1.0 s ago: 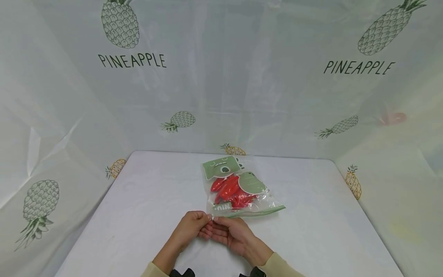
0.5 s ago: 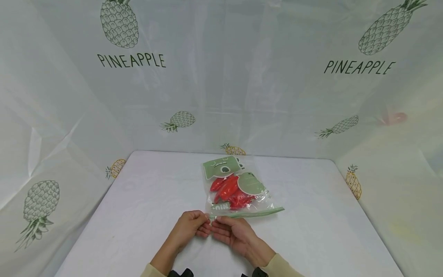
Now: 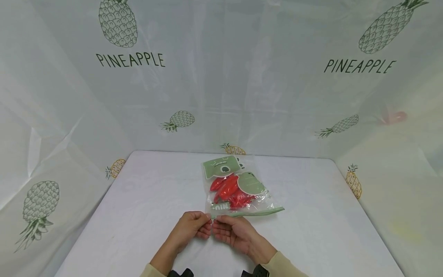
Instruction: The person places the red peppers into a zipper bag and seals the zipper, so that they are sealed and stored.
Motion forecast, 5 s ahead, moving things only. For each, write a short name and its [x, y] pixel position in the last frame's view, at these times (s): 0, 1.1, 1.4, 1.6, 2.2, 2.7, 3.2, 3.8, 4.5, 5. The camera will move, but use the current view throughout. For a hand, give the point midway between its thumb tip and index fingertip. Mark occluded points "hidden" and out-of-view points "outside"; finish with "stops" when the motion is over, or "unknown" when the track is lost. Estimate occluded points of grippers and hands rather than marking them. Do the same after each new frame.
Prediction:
left hand: [212, 224] [208, 222] [208, 222] [207, 221] [205, 221] [202, 219] [200, 219] stops
right hand: [216, 222] [220, 222] [220, 221] [221, 221] [224, 221] [229, 220] [236, 220] [246, 219] [252, 218] [257, 218]

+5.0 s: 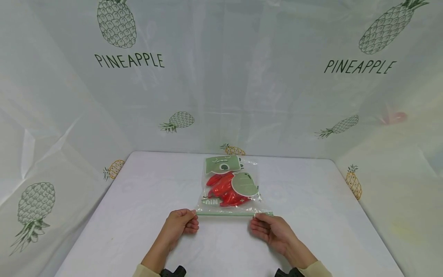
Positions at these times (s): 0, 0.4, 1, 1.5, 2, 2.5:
right hand: [257, 219] [262, 219] [267, 218] [266, 221] stops

